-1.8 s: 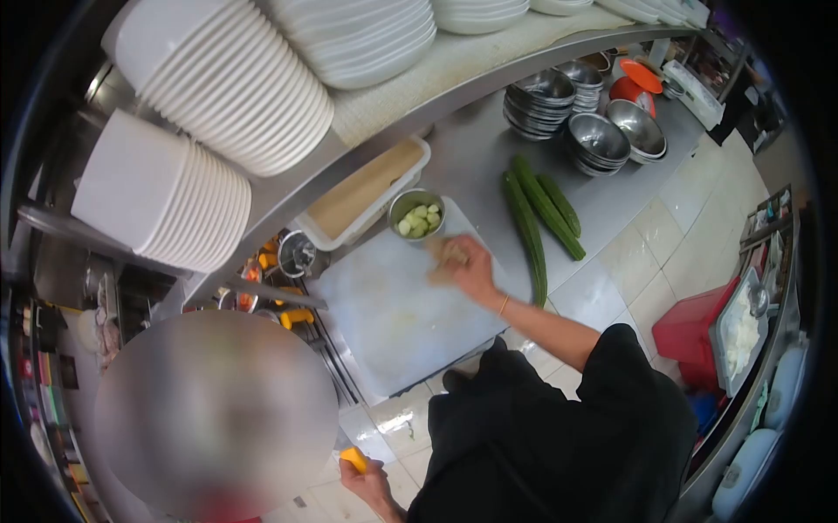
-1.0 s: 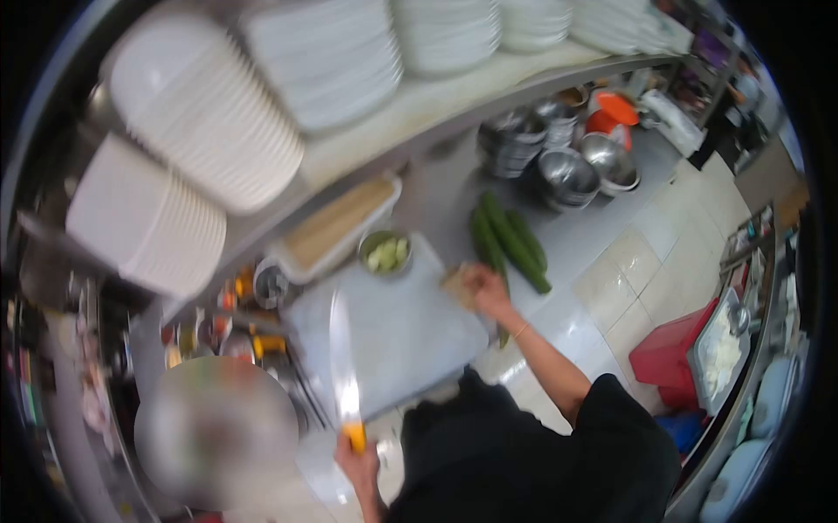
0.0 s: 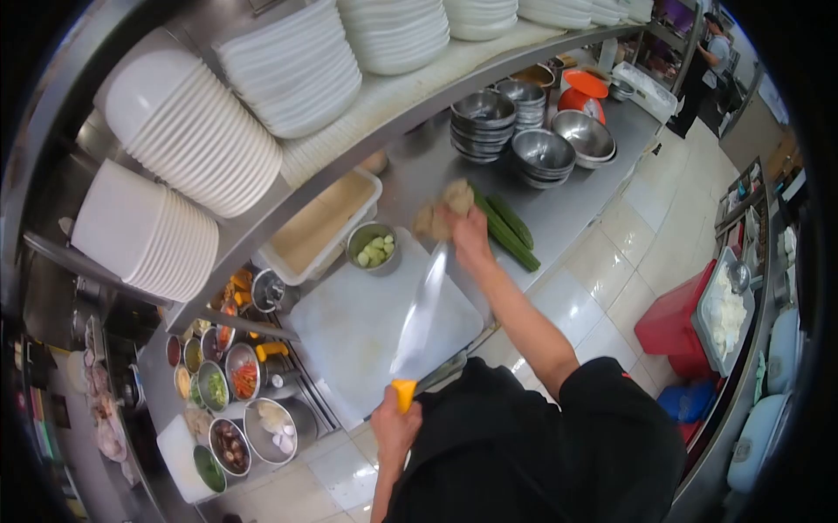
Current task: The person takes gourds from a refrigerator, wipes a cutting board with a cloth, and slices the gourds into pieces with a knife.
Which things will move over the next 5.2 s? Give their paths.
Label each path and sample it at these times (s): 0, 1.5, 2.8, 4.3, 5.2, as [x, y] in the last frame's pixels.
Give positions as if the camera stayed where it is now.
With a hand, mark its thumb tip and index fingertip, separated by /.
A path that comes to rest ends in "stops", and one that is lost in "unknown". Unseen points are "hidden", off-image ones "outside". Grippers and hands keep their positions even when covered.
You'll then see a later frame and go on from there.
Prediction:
yellow-handled knife: [419, 324] [361, 406] [361, 382] [359, 369] [356, 352]
beige cloth: [444, 212] [421, 206] stops
long tapered green gourd: hidden [445, 286] [395, 329] [404, 323] [402, 326]
left hand: [410, 402]/[396, 394] [395, 449]/[393, 453] [375, 426]/[390, 439] [367, 408]/[379, 421] [364, 390]/[376, 401]
right hand: [439, 207]/[443, 195] [477, 309]/[466, 281] [372, 346]/[361, 329] [371, 345]/[362, 327] [391, 345]/[381, 321]

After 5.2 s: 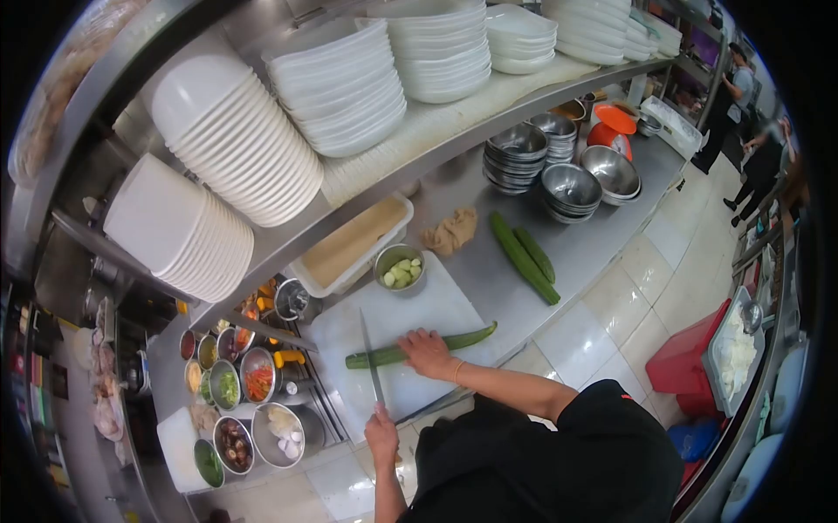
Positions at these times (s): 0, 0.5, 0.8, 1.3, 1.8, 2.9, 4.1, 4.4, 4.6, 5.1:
yellow-handled knife: [373, 369] [378, 388] [389, 389] [391, 380] [390, 372] [411, 366] [437, 366] [439, 347] [442, 358] [441, 350]
left hand: [377, 406]/[387, 418] [382, 433]/[394, 448] [392, 432]/[402, 446] [393, 418]/[403, 438] [390, 414]/[402, 432] [410, 406]/[414, 428] [430, 409]/[434, 427] [432, 402]/[437, 416] [436, 397]/[435, 409] [435, 389]/[434, 412]
right hand: [408, 365]/[401, 341] [401, 363]/[396, 343] [401, 364]/[398, 344] [402, 363]/[397, 344] [436, 363]/[431, 338] [431, 363]/[429, 348] [462, 352]/[460, 332] [473, 360]/[471, 346] [471, 359]/[468, 347] [472, 366]/[468, 354]

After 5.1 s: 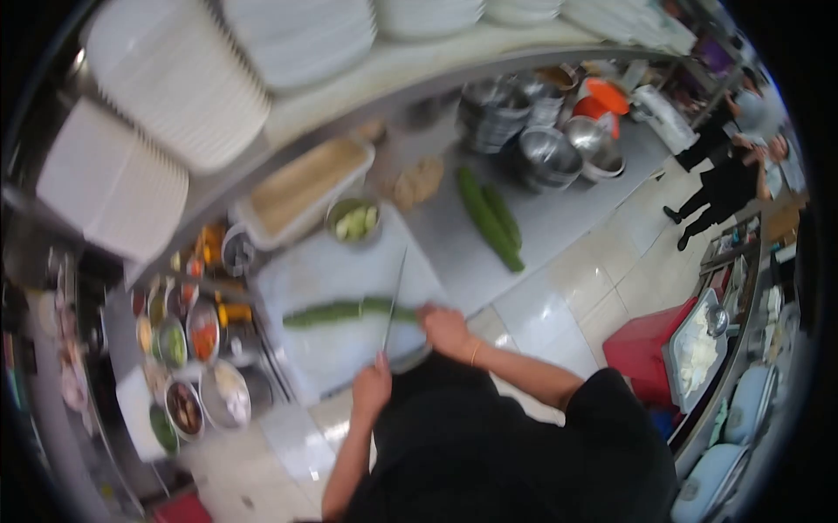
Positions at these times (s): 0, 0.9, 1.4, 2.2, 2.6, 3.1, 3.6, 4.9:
yellow-handled knife: [393, 311] [323, 410] [298, 371] [395, 269] [382, 291] [315, 354] [303, 369] [326, 394]
long tapered green gourd: [363, 307] [310, 326] [336, 312] [457, 232] stops
long thick green gourd: [487, 221] [487, 221] [487, 221] [487, 221] [484, 206] [487, 193] [369, 312] [357, 325]
green gourd end piece: hidden [232, 381] [233, 399] stops
left hand: [384, 354]/[383, 377] [324, 433]/[339, 442] [306, 411]/[323, 428] [384, 307]/[382, 330] [374, 336]/[373, 356] [326, 404]/[346, 418] [315, 419]/[334, 433] [328, 417]/[341, 432]
right hand: [425, 330]/[421, 317] [232, 397]/[215, 368] [332, 331]/[326, 302] [455, 239]/[463, 220] [477, 211]/[484, 197] [479, 193]/[487, 175] [364, 327]/[348, 312] [307, 354]/[301, 348]

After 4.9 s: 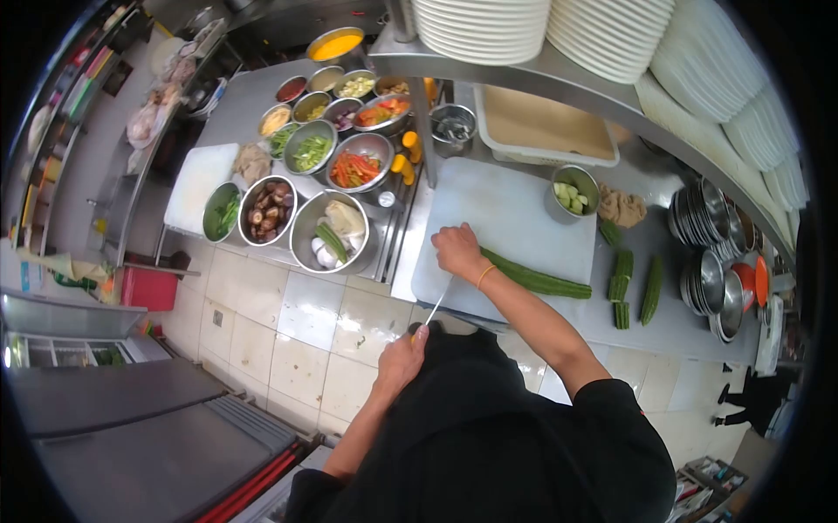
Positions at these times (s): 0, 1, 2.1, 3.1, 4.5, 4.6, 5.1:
yellow-handled knife: [436, 306] [431, 285] [471, 257] [486, 257] [472, 272] [437, 269] [478, 282]
long thick green gourd: [521, 276] [521, 276] [514, 264] [513, 262] [505, 252] [496, 247] [516, 256]
left hand: [424, 328]/[413, 347] [406, 333]/[404, 351] [448, 290]/[438, 310] [463, 292]/[447, 314] [449, 317]/[439, 341] [424, 312]/[421, 341] [456, 318]/[438, 337]
right hand: [442, 258]/[441, 248] [497, 268]/[500, 229] [515, 278]/[527, 253] [532, 285]/[542, 262] [546, 262]/[561, 252] [519, 254]/[535, 239] [521, 272]/[540, 238]

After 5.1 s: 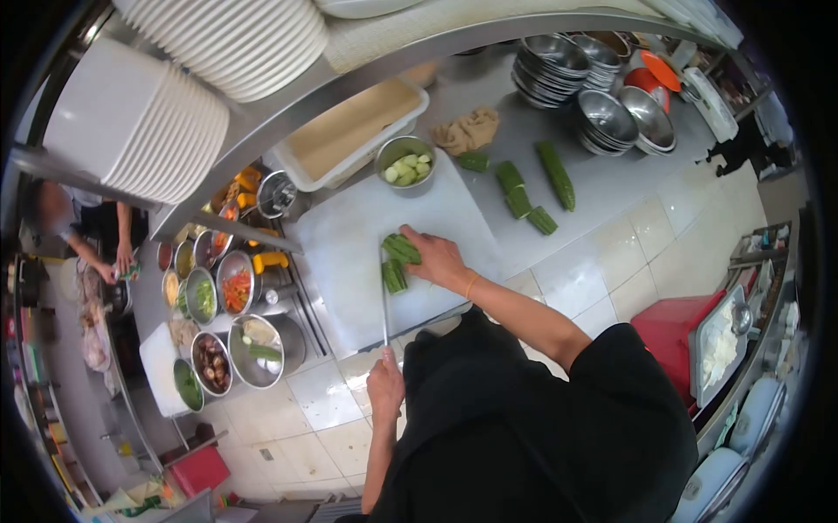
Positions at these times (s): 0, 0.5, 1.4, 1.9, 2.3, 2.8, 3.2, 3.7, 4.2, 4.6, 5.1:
yellow-handled knife: [385, 303] [468, 211] [420, 314] [336, 349] [357, 335] [362, 315] [362, 297] [362, 300] [367, 305] [369, 286] [321, 354]
long thick green gourd: [399, 258] [487, 186] [494, 188] stops
short green gourd: [555, 174] [555, 174] [550, 187] [411, 248] [402, 257] [391, 275] [395, 273] [393, 266] [392, 266] [393, 265] [398, 259]
left hand: [386, 348]/[391, 368] [465, 246]/[460, 271] [403, 367]/[410, 394] [350, 388]/[372, 399] [370, 381]/[385, 396] [365, 366]/[377, 382] [366, 339]/[380, 357] [367, 343]/[380, 360] [369, 353]/[378, 374] [374, 330]/[384, 350] [331, 390]/[352, 402]
right hand: [412, 268]/[404, 228] [494, 197]/[518, 170] [558, 201]/[554, 174] [415, 277]/[407, 244] [407, 272]/[388, 260] [382, 290]/[380, 273] [382, 291]/[376, 271] [409, 270]/[403, 249] [403, 274]/[394, 255] [404, 275]/[396, 255] [338, 299]/[322, 276]

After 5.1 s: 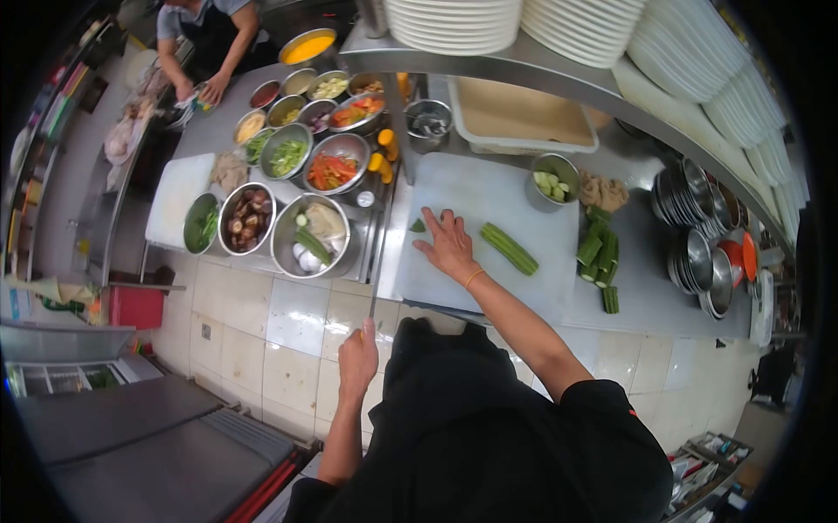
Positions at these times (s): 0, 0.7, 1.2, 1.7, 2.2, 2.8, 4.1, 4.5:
yellow-handled knife: [376, 281] [374, 282] [476, 271] [487, 271] [491, 269] [432, 271] [458, 267] [457, 264]
short green gourd: [509, 248] [509, 248] [510, 247] [513, 245] [503, 234] [486, 228] [468, 240] [469, 240]
left hand: [366, 320]/[369, 342] [357, 330]/[366, 349] [443, 309]/[431, 327] [459, 306]/[435, 325] [463, 303]/[446, 321] [412, 315]/[411, 347] [448, 306]/[437, 330] [445, 306]/[435, 334]
right hand: [424, 244]/[426, 215] [395, 221]/[402, 182] [514, 267]/[524, 249] [514, 268]/[523, 251] [568, 249]/[582, 238] [477, 233]/[487, 215] [475, 230]/[476, 227] [474, 230]/[475, 227]

